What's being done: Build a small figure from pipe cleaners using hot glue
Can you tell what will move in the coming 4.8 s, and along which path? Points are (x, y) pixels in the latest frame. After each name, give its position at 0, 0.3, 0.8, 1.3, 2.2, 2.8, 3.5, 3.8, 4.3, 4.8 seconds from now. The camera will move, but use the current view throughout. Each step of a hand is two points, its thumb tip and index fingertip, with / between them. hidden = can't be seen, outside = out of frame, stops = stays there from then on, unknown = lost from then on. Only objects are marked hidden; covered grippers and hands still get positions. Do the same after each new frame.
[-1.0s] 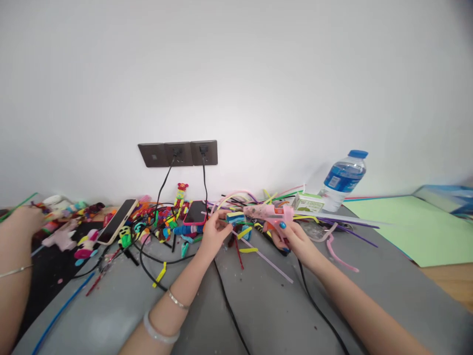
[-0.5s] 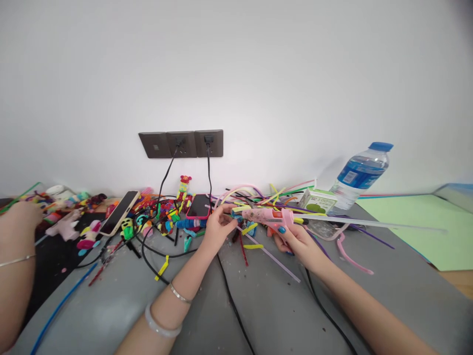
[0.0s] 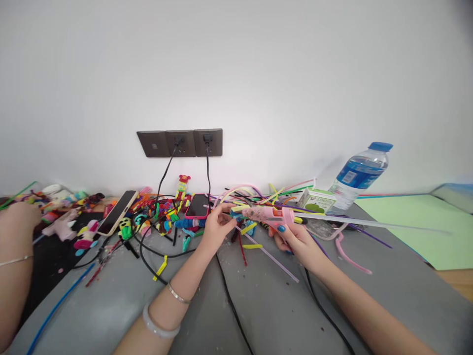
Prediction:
pink hot glue gun: (273, 217) (275, 216) (278, 214) (281, 211) (280, 215) (277, 217) (283, 210) (286, 207) (280, 215) (277, 216)
right hand: (277, 224)/(272, 240) (277, 223)/(274, 239) (280, 221)/(278, 237) (282, 218)/(286, 237) (282, 221)/(276, 237) (279, 225)/(276, 240) (283, 219)/(291, 237) (286, 216)/(287, 231) (282, 220)/(289, 243) (280, 221)/(282, 239)

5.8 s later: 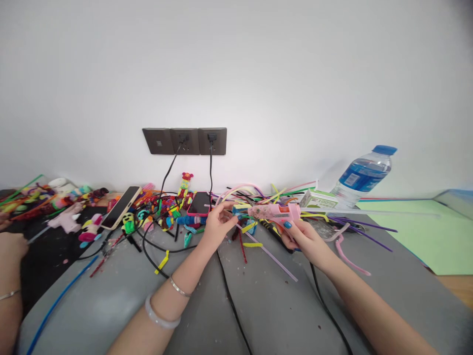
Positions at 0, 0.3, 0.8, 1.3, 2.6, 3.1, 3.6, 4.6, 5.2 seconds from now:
pink hot glue gun: (281, 214) (281, 213) (284, 208) (284, 208) (405, 220) (406, 253) (407, 283) (411, 282) (411, 282)
short yellow pipe cleaner piece: (253, 245) (253, 245) (253, 245) (253, 245) (253, 245) (253, 245) (253, 245) (268, 202) (254, 203)
right hand: (283, 220)/(285, 238) (284, 219)/(289, 238) (286, 217)/(291, 235) (287, 217)/(294, 235) (387, 223)/(374, 230) unknown

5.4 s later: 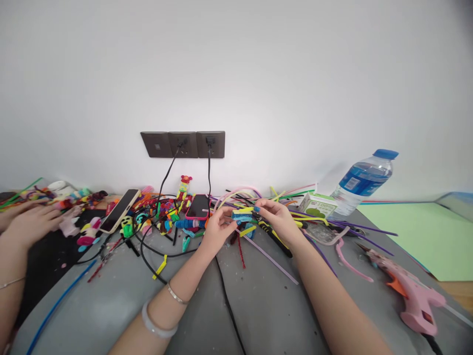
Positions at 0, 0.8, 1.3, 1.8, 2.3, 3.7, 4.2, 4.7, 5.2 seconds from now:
right hand: (255, 208)/(256, 210) (251, 212)/(253, 215) (251, 212)/(253, 215) (256, 209)/(258, 211) (254, 214)/(254, 215) (255, 219)/(255, 220) (261, 209)/(258, 205) (254, 218)/(250, 207) (255, 218)/(249, 207)

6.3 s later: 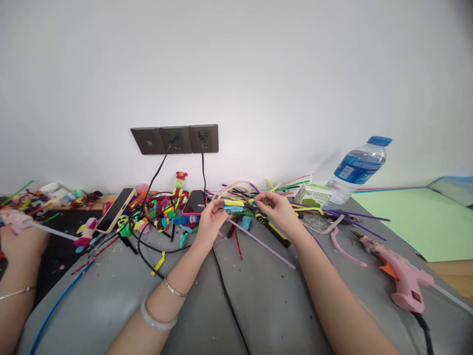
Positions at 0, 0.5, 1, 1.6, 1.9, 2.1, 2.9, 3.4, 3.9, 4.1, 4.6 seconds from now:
blue and yellow pipe cleaner figure: (234, 206) (237, 209) (240, 212) (242, 216) (245, 220) (254, 240) (253, 252) stops
short yellow pipe cleaner piece: (253, 201) (255, 198) (252, 201) (249, 194) (250, 194) (252, 193) (244, 202) (232, 213) (229, 211) (228, 210) (233, 210)
left hand: (230, 208)/(226, 202) (234, 213)/(229, 205) (236, 214)/(231, 207) (239, 217)/(234, 210) (242, 223)/(238, 214) (249, 243)/(253, 231) (236, 223)/(237, 214) (235, 218)/(231, 213) (232, 216)/(228, 216) (231, 213)/(227, 215) (233, 215)/(231, 212)
right hand: (255, 203)/(255, 204) (255, 200)/(254, 196) (256, 197)/(259, 195) (257, 197)/(259, 197) (258, 196)/(261, 197) (261, 195)/(263, 195) (251, 206)/(253, 205) (242, 215)/(242, 216) (253, 208)/(252, 207) (260, 212)/(261, 203) (261, 218)/(266, 206)

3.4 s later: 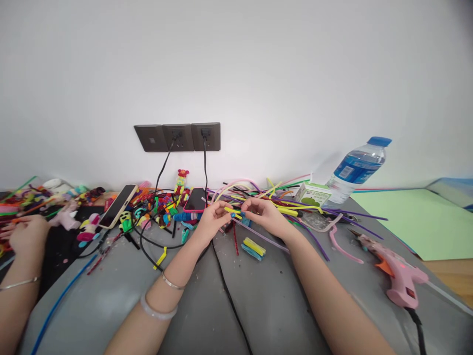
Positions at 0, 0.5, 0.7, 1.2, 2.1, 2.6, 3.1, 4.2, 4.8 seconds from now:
yellow and black pliers: (267, 221) (267, 221) (267, 221) (269, 221) (286, 189) (277, 228) (270, 230) (270, 233) (279, 205)
left hand: (236, 215)/(232, 210) (233, 213)/(230, 213) (232, 210)/(228, 212) (234, 212)/(232, 209) (232, 209)/(227, 208) (234, 211)/(227, 210) (239, 218)/(228, 215) (237, 216)/(232, 220) (234, 218)/(237, 220)
right hand: (243, 212)/(242, 213) (253, 205)/(252, 205) (261, 210)/(261, 201) (261, 216)/(266, 204) (290, 182)/(267, 185) (276, 226)/(275, 239) (266, 229)/(257, 234) (264, 233)/(248, 224) (271, 209)/(261, 201)

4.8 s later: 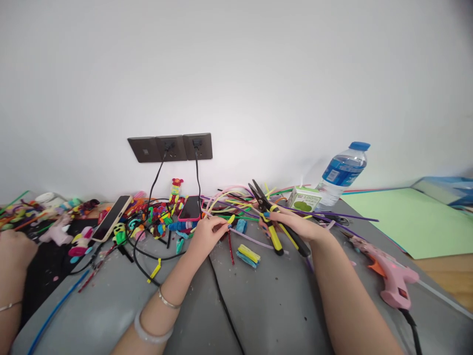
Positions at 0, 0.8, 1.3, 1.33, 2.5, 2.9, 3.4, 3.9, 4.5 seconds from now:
blue and yellow pipe cleaner figure: (248, 255) (248, 255) (248, 255) (248, 255) (248, 251) (234, 222) (232, 219) stops
short yellow pipe cleaner piece: (231, 220) (229, 218) (233, 219) (233, 219) (254, 195) (241, 208) (232, 214) stops
yellow and black pliers: (269, 212) (260, 224) (260, 231) (260, 231) (260, 231) (260, 231) (260, 231) (260, 231) hidden
left hand: (228, 225)/(231, 228) (223, 221)/(228, 219) (225, 223)/(229, 221) (225, 223)/(229, 221) (240, 255)/(248, 247) (230, 227)/(230, 217) (229, 225)/(228, 215) stops
right hand: (263, 215)/(254, 207) (250, 220)/(251, 199) (239, 219)/(237, 218) (239, 220)/(237, 218) (261, 197)/(262, 198) (250, 205)/(252, 208) (243, 213)/(244, 216) stops

